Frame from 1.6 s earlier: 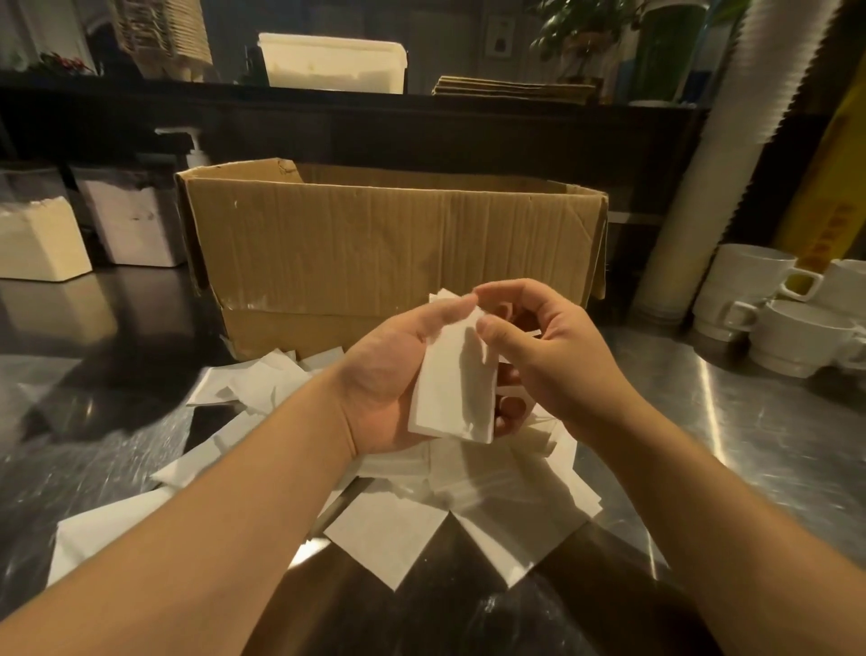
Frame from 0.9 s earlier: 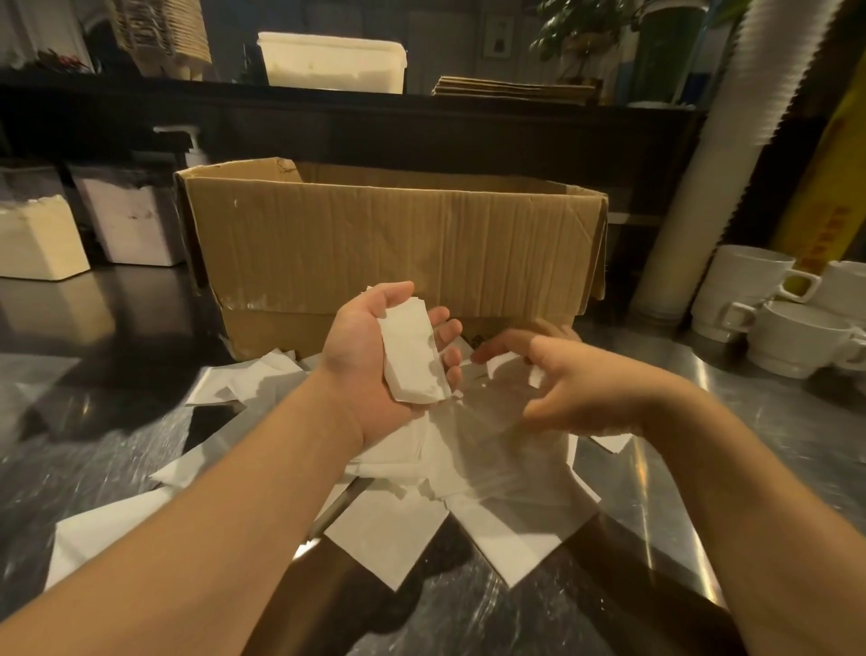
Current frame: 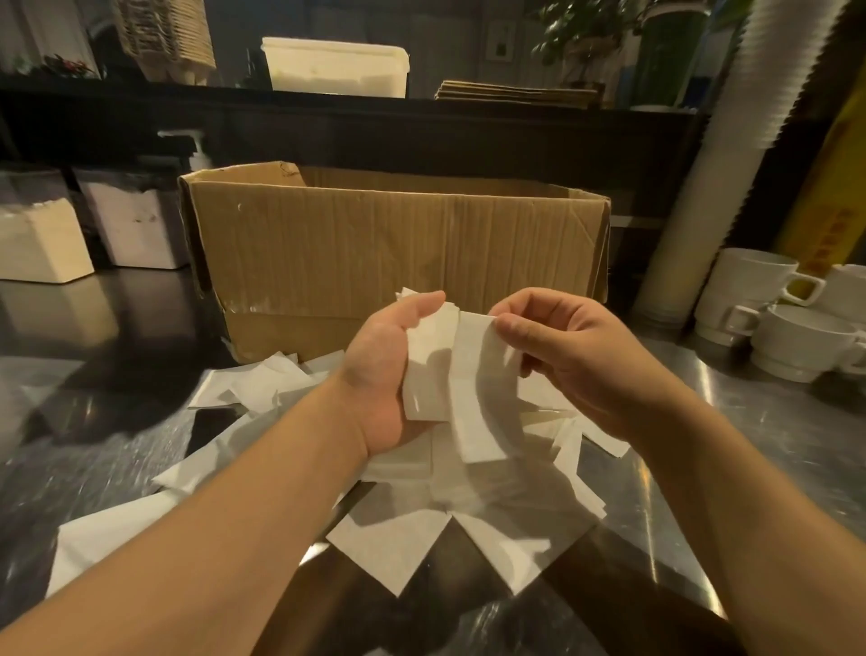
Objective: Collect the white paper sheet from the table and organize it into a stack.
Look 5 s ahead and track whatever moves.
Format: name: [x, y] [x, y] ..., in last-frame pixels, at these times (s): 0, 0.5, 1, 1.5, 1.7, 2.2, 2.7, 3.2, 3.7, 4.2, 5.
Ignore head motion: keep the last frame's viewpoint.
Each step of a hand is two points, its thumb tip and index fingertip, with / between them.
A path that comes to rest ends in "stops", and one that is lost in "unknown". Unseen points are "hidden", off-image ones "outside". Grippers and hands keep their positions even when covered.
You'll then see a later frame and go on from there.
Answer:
stack of white paper sheets: [429, 360] [456, 379] [415, 357] [418, 362] [418, 362] [417, 364] [416, 356] [453, 376] [453, 382] [439, 374] [437, 372]
white paper sheet: [484, 387] [460, 376] [417, 357] [420, 362] [420, 362] [419, 364] hidden hidden hidden hidden hidden
white paper sheet: hidden hidden hidden hidden [469, 463] [466, 464] [465, 438] [467, 368] [456, 379] [442, 371] hidden
white paper sheet: hidden hidden hidden hidden hidden hidden hidden hidden hidden [525, 377] [533, 343]
left hand: [443, 303]/[487, 335] [482, 303]/[511, 343] [420, 301]/[447, 317] [429, 308]/[453, 327] [428, 308]/[452, 327] [431, 311]/[450, 330] [434, 308]/[456, 326] [452, 281]/[520, 337] [476, 331]/[510, 354] [454, 324]/[487, 346] [453, 321]/[483, 339]
right hand: [500, 323]/[486, 335] [496, 311]/[495, 306] [469, 489]/[436, 440] [464, 469]/[441, 446] [469, 503]/[433, 441] [475, 485]/[427, 440] [462, 406]/[441, 403] [480, 327]/[477, 322] [518, 295]/[505, 293] [527, 350]/[553, 365] [548, 305]/[547, 309]

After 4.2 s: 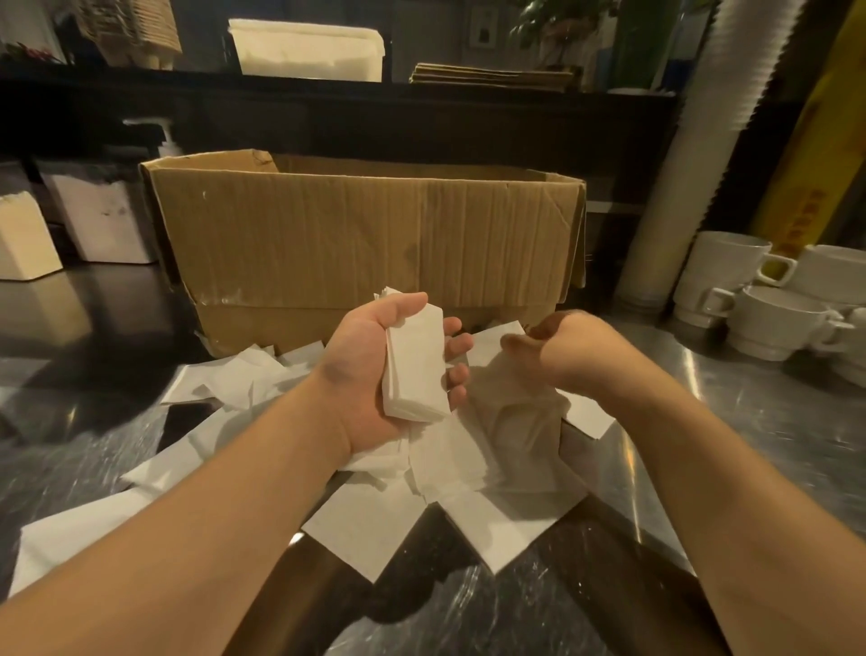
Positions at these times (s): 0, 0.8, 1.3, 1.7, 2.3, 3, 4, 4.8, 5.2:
stack of white paper sheets: [415, 361] [413, 359] [398, 350] [404, 354] [397, 350] [404, 357] [415, 362] [444, 378] [423, 364]
white paper sheet: [503, 363] [511, 328] [509, 336] [509, 313] [504, 316] [486, 371] [471, 347] [448, 369] [428, 359]
left hand: [428, 310]/[463, 332] [428, 307]/[460, 325] [409, 295]/[436, 311] [415, 304]/[441, 320] [406, 298]/[431, 315] [418, 307]/[443, 323] [437, 306]/[489, 316] [444, 277]/[507, 329] [429, 285]/[494, 325]
right hand: [505, 335]/[531, 350] [524, 289]/[523, 294] [512, 320]/[507, 311] [536, 294]/[527, 296] [536, 296]/[527, 299] [487, 339]/[508, 328] [497, 307]/[490, 307] [476, 300]/[480, 284] [418, 396]/[433, 342]

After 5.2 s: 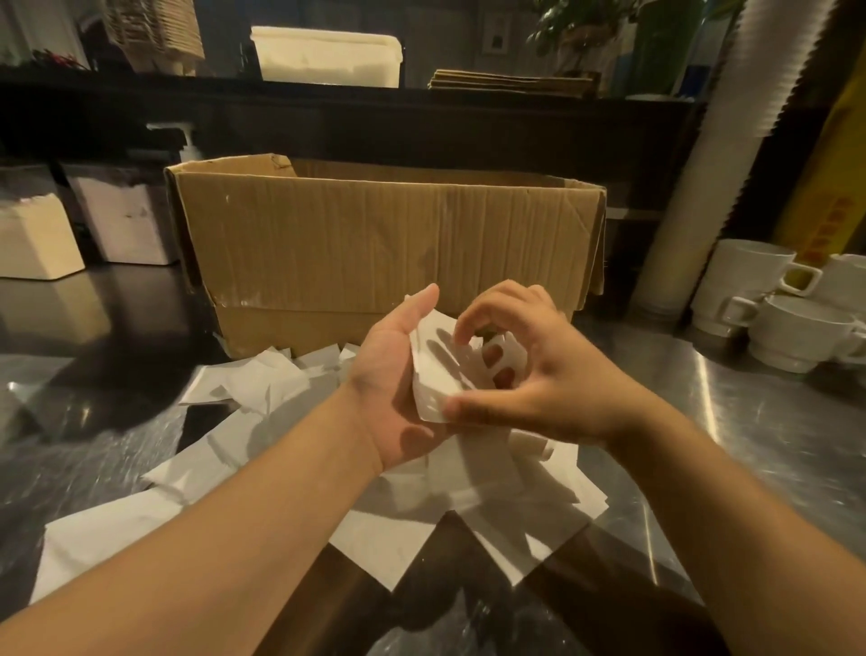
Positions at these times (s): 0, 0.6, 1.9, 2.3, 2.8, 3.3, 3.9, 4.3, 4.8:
stack of white paper sheets: [441, 371] [432, 366] [438, 368] [437, 367] [442, 370] [460, 372] [459, 359] [445, 357] [461, 374]
white paper sheet: [447, 365] [436, 361] [441, 364] [439, 364] [447, 366] [466, 363] [474, 344] [522, 307] [468, 358]
left hand: [448, 291]/[513, 332] [433, 293]/[499, 334] [430, 295]/[497, 338] [430, 293]/[498, 340] [449, 308]/[499, 335] [484, 351]/[530, 332] [468, 346]/[504, 327] [454, 340]/[488, 325] [459, 279]/[524, 327]
right hand: [438, 403]/[452, 349] [440, 391]/[441, 369] [457, 338]/[453, 339] [447, 368]/[446, 346] [456, 332]/[453, 341] [500, 302]/[494, 300] [510, 296]/[505, 308] [542, 286]/[534, 288] [477, 320]/[481, 322]

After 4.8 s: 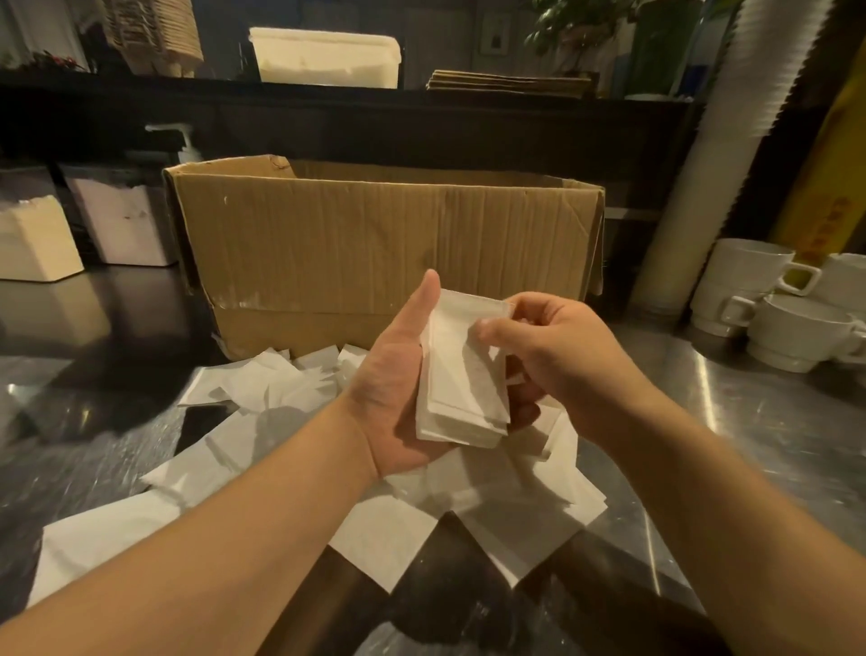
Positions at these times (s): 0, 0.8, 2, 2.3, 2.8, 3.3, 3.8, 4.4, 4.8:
stack of white paper sheets: [460, 375] [436, 368] [419, 359] [419, 359] [418, 360] [451, 382] [430, 369] [428, 368] [425, 363]
white paper sheet: [467, 358] [437, 365] hidden hidden hidden hidden hidden hidden hidden
white paper sheet: hidden [517, 396] [520, 419] [520, 413] [515, 390] [471, 376] [433, 366] [431, 367] hidden
white paper sheet: hidden hidden hidden hidden hidden hidden [521, 435] [519, 414] [513, 362]
left hand: [458, 280]/[523, 328] [439, 308]/[477, 329] [416, 301]/[447, 320] [418, 302]/[448, 321] [418, 302]/[447, 319] [453, 283]/[525, 336] [433, 309]/[452, 327] [430, 308]/[453, 326] [439, 311]/[456, 319]
right hand: [476, 321]/[480, 323] [517, 364]/[522, 349] [492, 385]/[513, 371] [503, 380]/[512, 356] [514, 349]/[511, 344] [472, 330]/[467, 334] [487, 437]/[490, 400] [518, 398]/[500, 389] [512, 337]/[513, 351]

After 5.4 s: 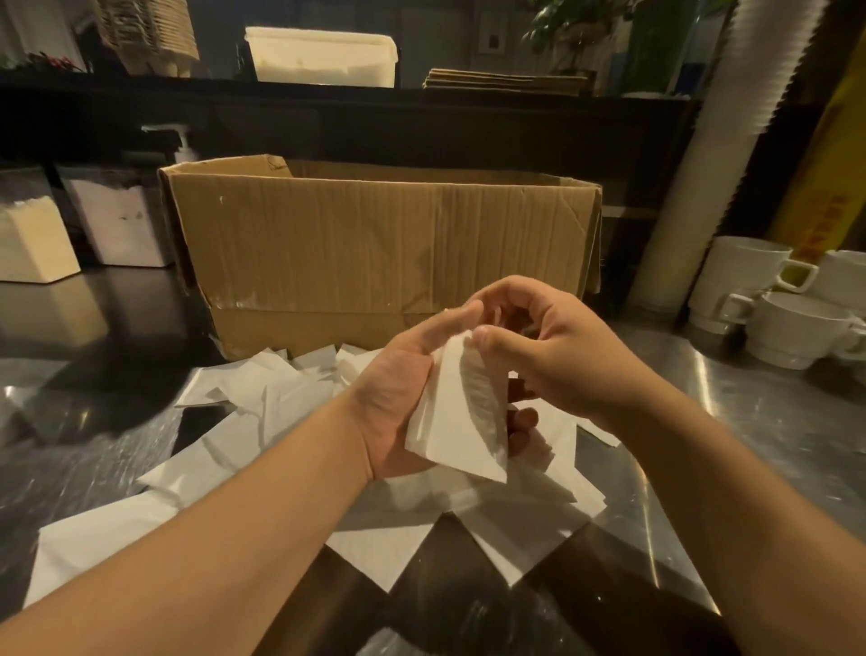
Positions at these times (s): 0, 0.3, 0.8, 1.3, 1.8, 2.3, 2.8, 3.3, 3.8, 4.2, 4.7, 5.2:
stack of white paper sheets: [452, 400] [455, 398] [430, 374] [426, 372] [423, 371] [428, 360] [451, 405] [435, 367] [461, 381] [457, 387] [455, 390] [456, 396]
white paper sheet: [465, 408] [465, 402] [436, 371] [428, 369] [426, 369] hidden hidden hidden hidden hidden hidden hidden
white paper sheet: hidden hidden hidden hidden [530, 437] [500, 401] [458, 375] [442, 362] [467, 378] stops
left hand: [495, 309]/[536, 348] [488, 317]/[524, 354] [448, 305]/[493, 335] [434, 313]/[451, 334] [433, 313]/[452, 334] [454, 314]/[488, 332] [471, 298]/[536, 345] [449, 291]/[498, 319] [498, 382]/[527, 341] [501, 360]/[523, 353] [506, 375]/[523, 350] [511, 365]/[527, 338]
right hand: [472, 327]/[468, 312] [469, 330]/[471, 320] [446, 413]/[451, 387] [486, 475]/[486, 416] [500, 393]/[495, 392] [535, 343]/[521, 352] [489, 319]/[486, 291] [433, 392]/[448, 350] [476, 321]/[464, 280] [465, 326]/[468, 287] [475, 321]/[476, 311] [479, 313]/[479, 300]

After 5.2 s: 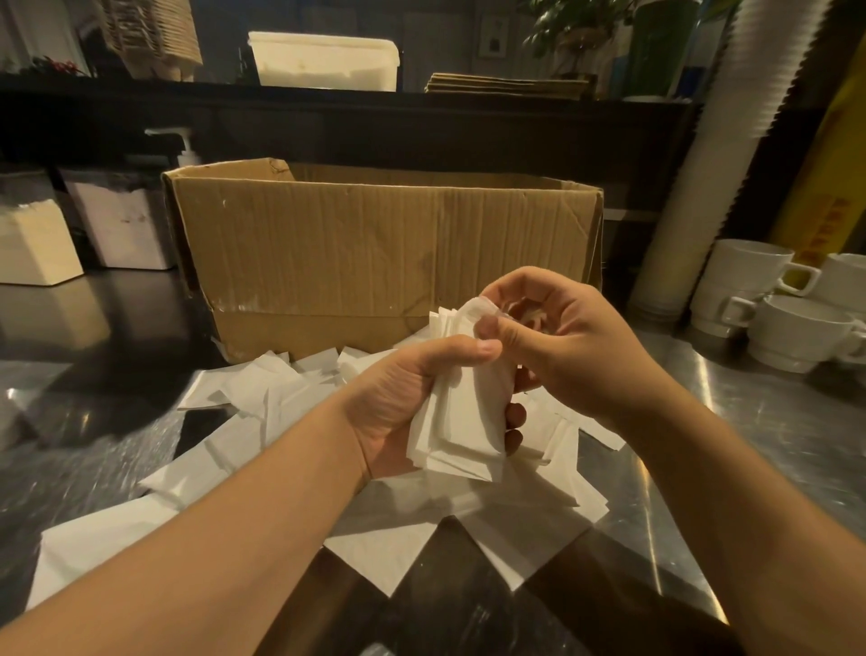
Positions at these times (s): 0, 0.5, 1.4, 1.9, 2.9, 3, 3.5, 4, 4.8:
stack of white paper sheets: [457, 399] [452, 402] [437, 374] [427, 359] [436, 383] [436, 383] [433, 379] [417, 365] [422, 371]
white paper sheet: [472, 383] [490, 344] [442, 368] [433, 359] [440, 379] hidden hidden hidden hidden
white paper sheet: hidden hidden hidden hidden [536, 445] [533, 444] [545, 394] [529, 416] [527, 412]
left hand: [512, 368]/[529, 341] [463, 290]/[538, 348] [452, 286]/[504, 328] [469, 307]/[491, 334] [461, 321]/[468, 351] [461, 322]/[470, 355] [455, 318]/[466, 341] [432, 306]/[438, 328] [440, 315]/[449, 333]
right hand: [481, 316]/[480, 303] [522, 286]/[511, 288] [432, 412]/[442, 371] [422, 385]/[437, 364] [498, 403]/[515, 401] [502, 415]/[528, 417] [541, 325]/[536, 325] [535, 377]/[522, 358] [512, 365]/[482, 365]

